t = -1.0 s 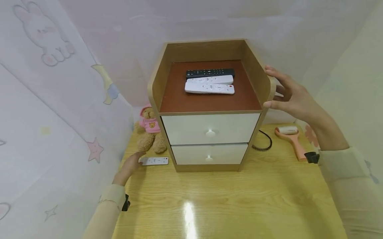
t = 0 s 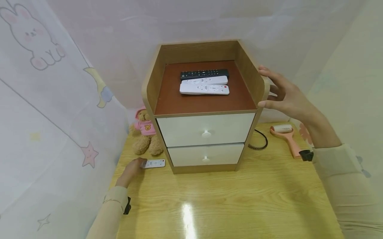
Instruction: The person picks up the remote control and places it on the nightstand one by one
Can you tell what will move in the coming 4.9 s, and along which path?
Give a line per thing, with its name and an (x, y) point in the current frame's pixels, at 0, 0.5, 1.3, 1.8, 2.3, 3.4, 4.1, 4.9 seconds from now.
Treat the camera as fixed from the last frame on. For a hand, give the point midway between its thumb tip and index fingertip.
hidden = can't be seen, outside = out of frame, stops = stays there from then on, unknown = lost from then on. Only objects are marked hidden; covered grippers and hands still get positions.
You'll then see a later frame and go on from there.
white remote control with red button: (151, 163) (150, 162) (144, 152) (142, 145) (137, 141) (161, 126) (193, 117) (206, 99)
left hand: (140, 165) (137, 164) (130, 155) (126, 148) (118, 143) (137, 127) (170, 118) (187, 101)

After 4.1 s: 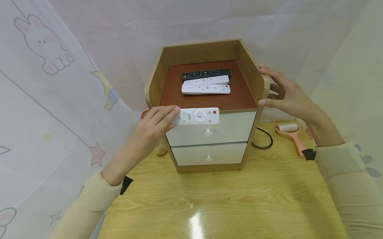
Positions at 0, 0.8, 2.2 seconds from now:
white remote control with red button: (193, 116) (206, 99) (208, 97)
left hand: (172, 117) (188, 101) (190, 96)

